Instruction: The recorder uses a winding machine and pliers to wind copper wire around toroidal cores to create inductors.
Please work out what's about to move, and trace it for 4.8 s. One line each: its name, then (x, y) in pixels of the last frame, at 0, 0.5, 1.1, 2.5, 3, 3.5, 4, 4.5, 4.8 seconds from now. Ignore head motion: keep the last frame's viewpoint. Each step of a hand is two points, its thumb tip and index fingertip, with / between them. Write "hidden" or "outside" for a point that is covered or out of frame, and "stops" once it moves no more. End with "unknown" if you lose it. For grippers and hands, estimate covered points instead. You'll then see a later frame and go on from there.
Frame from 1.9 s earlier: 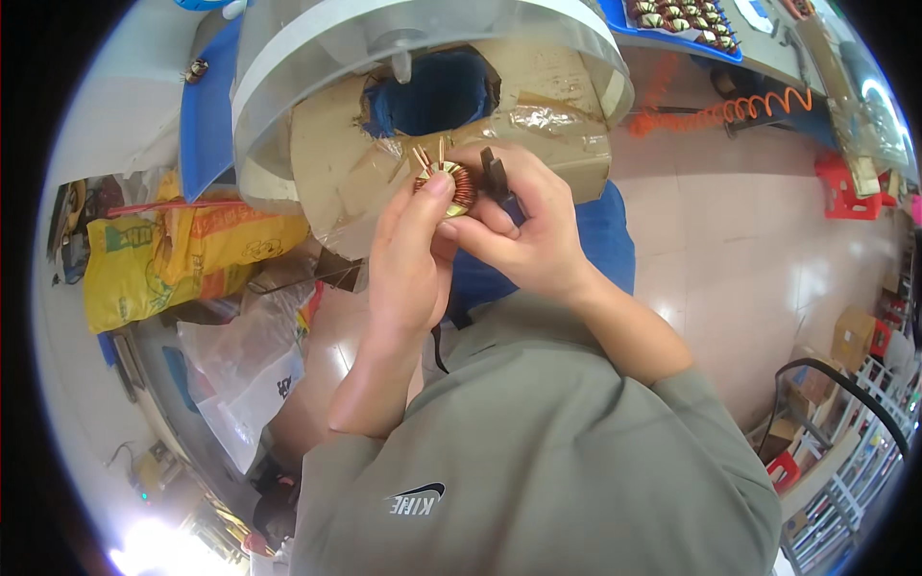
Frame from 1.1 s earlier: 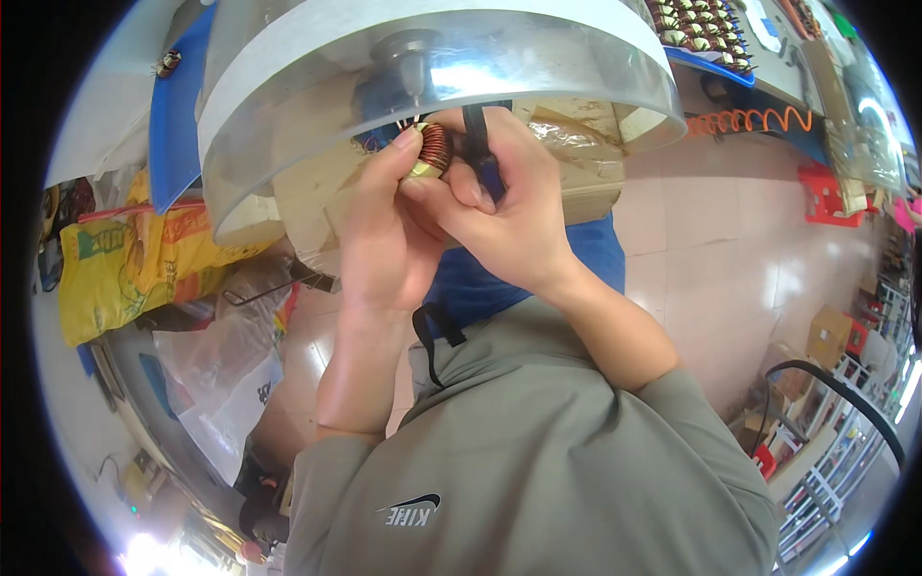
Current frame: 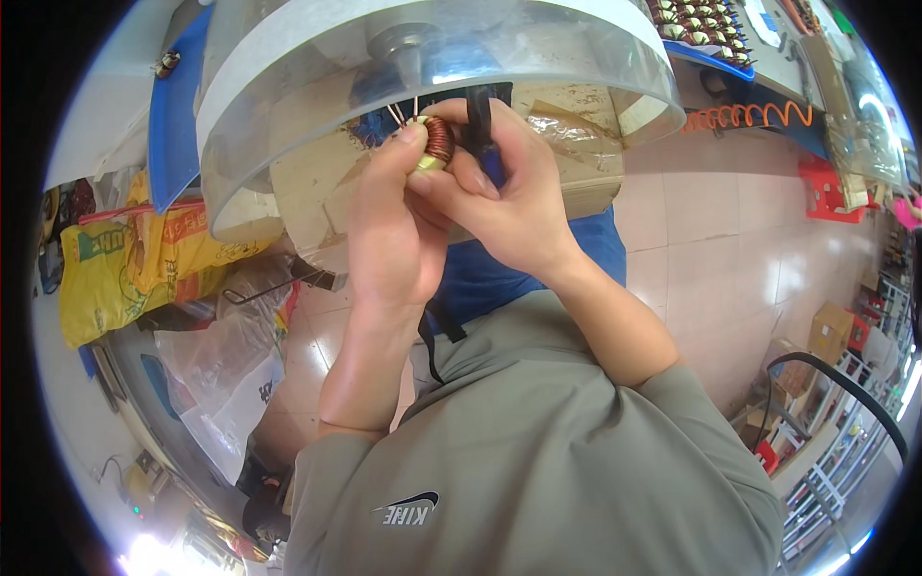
copper-wound toroidal inductor: (431, 144) (446, 246) (470, 294) (491, 368) (481, 315) (450, 271) (456, 260) (457, 252) (450, 276)
blue-handled pliers: (483, 137) (537, 192) (519, 227) (626, 309) (571, 289) (527, 255) (514, 246) (533, 248) (537, 262)
left hand: (402, 130)/(459, 137) (467, 246)/(464, 213) (485, 292)/(497, 283) (509, 377)/(499, 288) (505, 331)/(471, 225) (476, 282)/(461, 208) (466, 261)/(471, 216) (471, 251)/(463, 208) (481, 288)/(456, 212)
right hand: (425, 183)/(434, 119) (504, 236)/(479, 162) (506, 265)/(463, 206) (637, 307)/(585, 291) (563, 300)/(554, 274) (520, 279)/(519, 252) (506, 264)/(509, 244) (530, 264)/(546, 238) (530, 282)/(534, 249)

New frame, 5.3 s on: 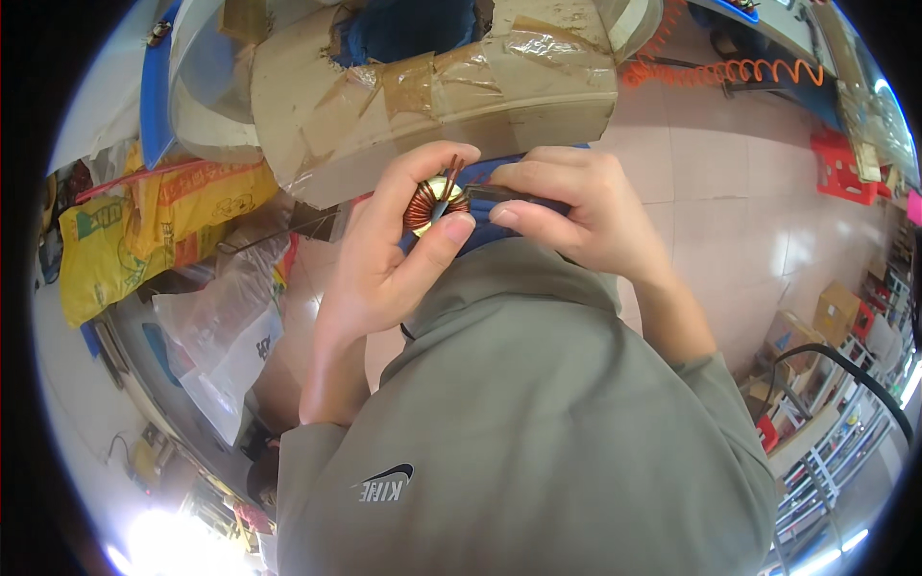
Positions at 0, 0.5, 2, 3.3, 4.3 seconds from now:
copper-wound toroidal inductor: (435, 207) (430, 206) (438, 240) (400, 79) (392, 46)
blue-handled pliers: (507, 194) (509, 187) (523, 211) (462, 74) (454, 47)
left hand: (462, 217)/(456, 150) (456, 214)/(449, 150) (470, 266)/(458, 227) (401, 70)/(430, 64) (396, 34)/(426, 32)
right hand: (502, 217)/(496, 183) (501, 209)/(506, 181) (527, 236)/(536, 210) (407, 121)/(416, 58) (403, 84)/(421, 46)

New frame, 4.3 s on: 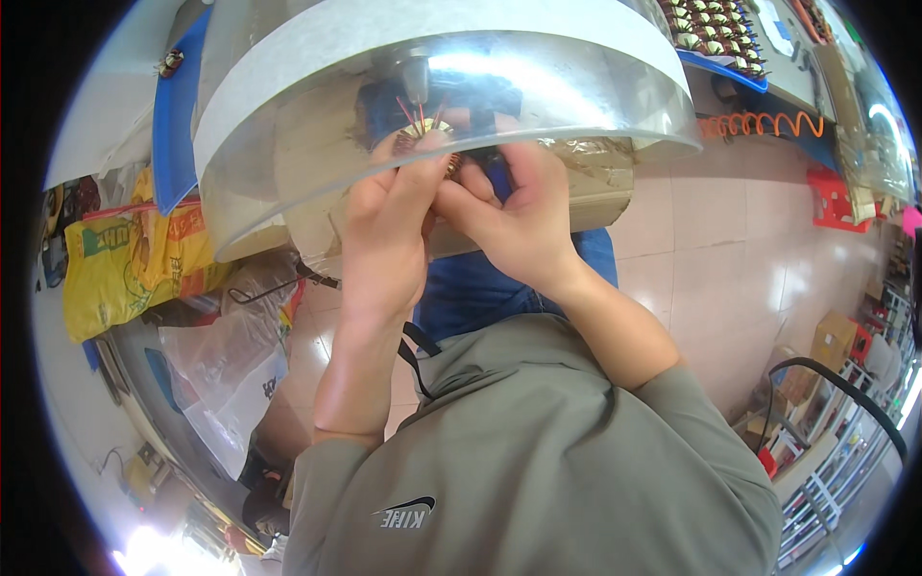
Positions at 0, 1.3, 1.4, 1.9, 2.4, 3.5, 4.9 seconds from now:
copper-wound toroidal inductor: (426, 148) (424, 144) (424, 146) (435, 185) (427, 168) (423, 138) (427, 171)
blue-handled pliers: (487, 153) (484, 147) (484, 148) (489, 171) (484, 157) (488, 135) (489, 156)
left hand: (433, 141)/(459, 135) (429, 138)/(456, 135) (428, 141)/(456, 137) (439, 175)/(468, 166) (420, 162)/(450, 143) (437, 134)/(462, 128) (435, 163)/(464, 165)
right hand: (437, 189)/(453, 148) (435, 183)/(445, 136) (436, 186)/(443, 135) (452, 222)/(444, 155) (439, 201)/(441, 138) (435, 171)/(446, 139) (439, 201)/(443, 143)

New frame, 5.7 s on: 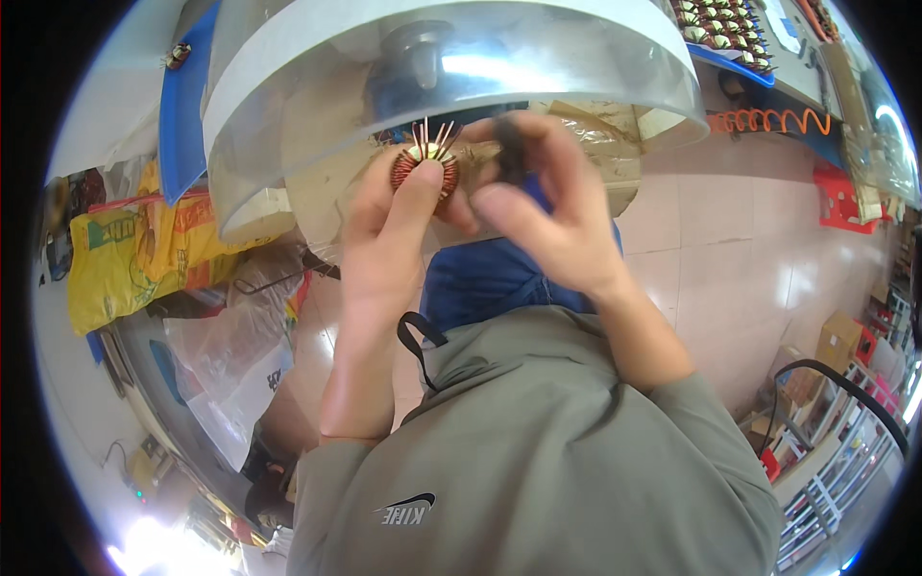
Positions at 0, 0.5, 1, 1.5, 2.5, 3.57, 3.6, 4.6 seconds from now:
copper-wound toroidal inductor: (425, 170) (438, 252) (444, 233) (456, 171) (447, 140) (438, 123) (438, 123) (442, 134)
blue-handled pliers: (513, 156) (523, 225) (560, 177) (507, 167) (493, 144) (491, 131) (491, 130) (490, 139)
left hand: (418, 161)/(449, 159) (458, 259)/(453, 248) (461, 242)/(473, 235) (428, 158)/(490, 168) (411, 121)/(478, 135) (409, 107)/(467, 108) (409, 108)/(467, 108) (415, 116)/(471, 136)
right hand: (475, 192)/(485, 135) (518, 244)/(521, 192) (528, 215)/(533, 165) (449, 220)/(470, 143) (437, 182)/(461, 118) (427, 164)/(459, 110) (427, 164)/(459, 110) (432, 176)/(459, 109)

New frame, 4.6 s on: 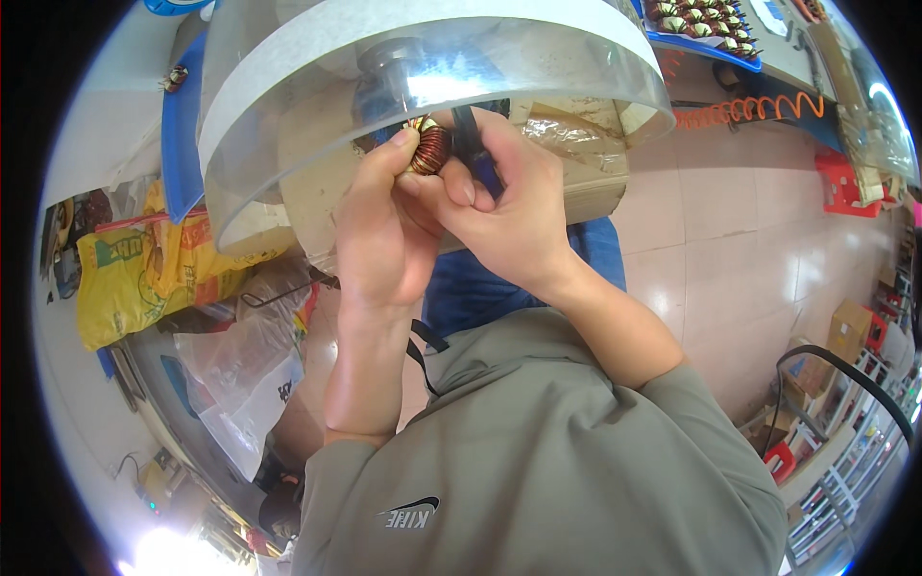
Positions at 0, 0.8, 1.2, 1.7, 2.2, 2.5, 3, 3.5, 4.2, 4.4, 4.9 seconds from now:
copper-wound toroidal inductor: (425, 145) (421, 156) (423, 160) (423, 153) (419, 136) (417, 129) (417, 132) (420, 141) (442, 249) (476, 278) (525, 304)
blue-handled pliers: (473, 147) (471, 149) (474, 152) (476, 147) (473, 133) (472, 129) (472, 131) (471, 140) (549, 188) (552, 208) (597, 238)
left hand: (397, 130)/(453, 146) (389, 150)/(454, 150) (387, 153)/(448, 153) (395, 146)/(454, 145) (394, 128)/(452, 126) (395, 121)/(451, 119) (392, 124)/(450, 119) (393, 132)/(450, 132) (466, 252)/(461, 216) (499, 281)/(494, 246) (545, 310)/(544, 284)
right hand: (419, 187)/(440, 120) (431, 210)/(433, 141) (429, 201)/(443, 140) (432, 196)/(441, 133) (426, 179)/(437, 117) (425, 171)/(434, 107) (425, 174)/(434, 109) (432, 182)/(436, 118) (516, 242)/(506, 148) (523, 263)/(486, 200) (608, 272)/(534, 211)

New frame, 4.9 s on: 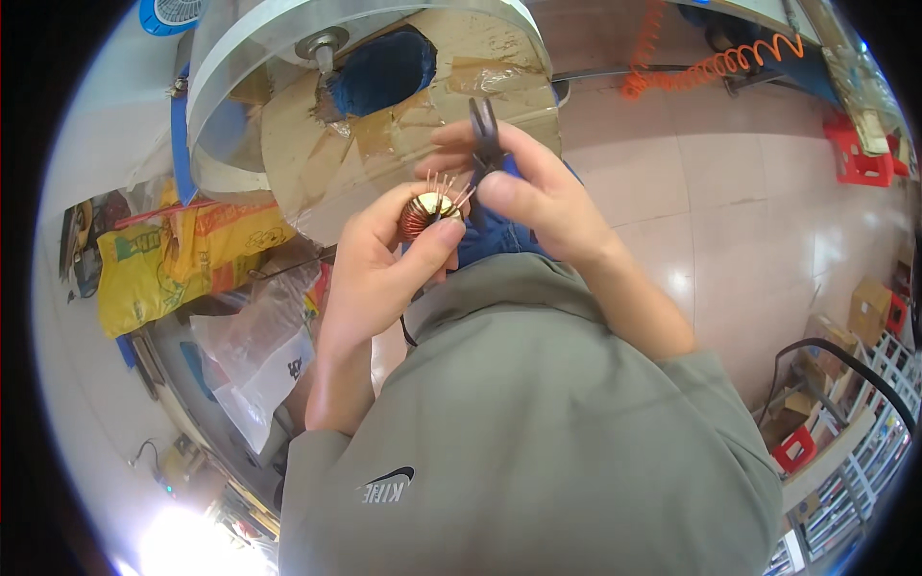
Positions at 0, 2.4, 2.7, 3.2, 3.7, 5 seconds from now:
copper-wound toroidal inductor: (429, 217) hidden hidden (150, 83) stops
blue-handled pliers: (488, 147) (577, 167) (596, 178) (647, 151) (642, 165) outside
right hand: (485, 167)/(438, 138) (577, 140)/(549, 156) (622, 157)/(575, 144) (647, 139)/(619, 139) (641, 152)/(618, 149) outside

